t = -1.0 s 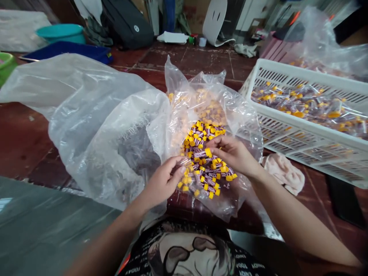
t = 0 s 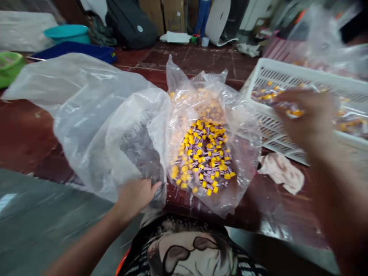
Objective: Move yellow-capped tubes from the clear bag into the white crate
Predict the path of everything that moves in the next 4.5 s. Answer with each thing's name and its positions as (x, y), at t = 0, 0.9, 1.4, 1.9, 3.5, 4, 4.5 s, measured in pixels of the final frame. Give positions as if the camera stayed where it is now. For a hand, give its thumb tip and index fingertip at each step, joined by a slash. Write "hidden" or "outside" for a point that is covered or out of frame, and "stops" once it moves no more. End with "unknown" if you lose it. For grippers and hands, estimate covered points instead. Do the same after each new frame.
clear plastic tube: hidden (190, 160) (196, 157) (321, 92) hidden hidden hidden
yellow cap with purple insert: hidden (202, 152) (201, 154) (330, 92) hidden hidden hidden
clear plastic tube: hidden hidden hidden hidden hidden (148, 154) (186, 154)
yellow cap with purple insert: hidden hidden hidden hidden hidden (196, 131) (193, 149)
left hand: (157, 180)/(148, 189) (192, 165)/(194, 161) (201, 162)/(202, 157) (153, 158)/(154, 149) (141, 160)/(146, 157) (155, 157)/(153, 151) (190, 158)/(191, 153)

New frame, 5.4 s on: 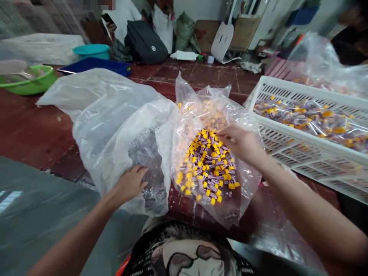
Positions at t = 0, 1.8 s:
right hand: (224, 136)/(222, 134) (218, 145)/(216, 143)

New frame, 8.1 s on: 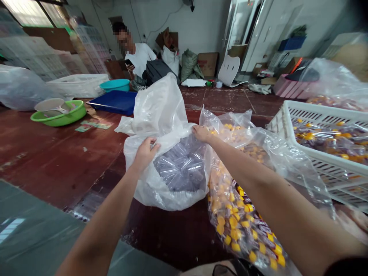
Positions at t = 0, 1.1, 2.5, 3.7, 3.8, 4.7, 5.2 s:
white plastic sack of clear tubes: (166, 150) (182, 148) stops
clear plastic tube: hidden (199, 155) (238, 213) (272, 210) (269, 213) (262, 209) (268, 213)
yellow cap with purple insert: hidden hidden hidden (284, 206) (278, 207) (263, 202) (267, 206)
left hand: (158, 144)/(156, 141) (208, 161)/(204, 148) (255, 220)/(248, 208) (289, 219)/(282, 222) (287, 220)/(282, 222) (278, 216)/(272, 221) (299, 222)/(290, 222)

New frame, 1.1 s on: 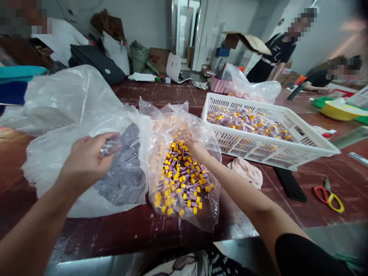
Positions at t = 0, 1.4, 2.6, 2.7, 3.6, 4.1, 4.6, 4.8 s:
clear plastic tube: (110, 146) (164, 189) (182, 177) (181, 179) (177, 179) (179, 180) (183, 179) (185, 184)
yellow cap with purple insert: hidden hidden (188, 170) (186, 173) (178, 173) (179, 175) (189, 173) (210, 151)
left hand: (120, 149)/(119, 139) (174, 189)/(175, 182) (190, 179)/(191, 183) (190, 180)/(191, 183) (190, 180)/(188, 185) (195, 178)/(194, 181) (193, 178)/(195, 180) (199, 181)/(199, 182)

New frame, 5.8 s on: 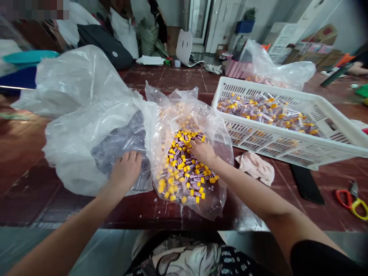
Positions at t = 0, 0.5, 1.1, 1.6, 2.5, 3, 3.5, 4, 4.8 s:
clear plastic tube: hidden (137, 172) (175, 166) (175, 166) hidden hidden hidden hidden hidden
yellow cap with purple insert: hidden (201, 145) (178, 161) (178, 161) hidden hidden hidden hidden hidden
clear plastic tube: hidden hidden hidden hidden hidden (119, 159) (162, 171) (177, 162) hidden
yellow cap with purple insert: hidden hidden hidden hidden hidden (186, 143) (168, 166) (181, 157) hidden
left hand: (136, 162)/(140, 159) (145, 172)/(146, 161) (179, 168)/(178, 160) (180, 164)/(183, 177) (129, 167)/(128, 158) (126, 160)/(125, 152) (169, 174)/(171, 165) (183, 161)/(187, 160) (136, 161)/(141, 156)
right hand: (193, 148)/(192, 145) (189, 146)/(190, 142) (186, 167)/(178, 161) (173, 183)/(172, 155) unknown

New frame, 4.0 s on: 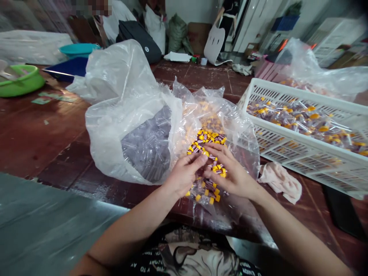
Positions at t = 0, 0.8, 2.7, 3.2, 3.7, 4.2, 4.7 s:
clear plastic tube: hidden hidden hidden hidden hidden (160, 155) (190, 164)
yellow cap with purple insert: hidden hidden hidden hidden hidden (212, 137) (197, 159)
left hand: (207, 157)/(209, 157) (156, 151)/(160, 147) unknown
right hand: (204, 174)/(201, 149) (212, 144)/(214, 137) (259, 94)/(263, 93) unknown

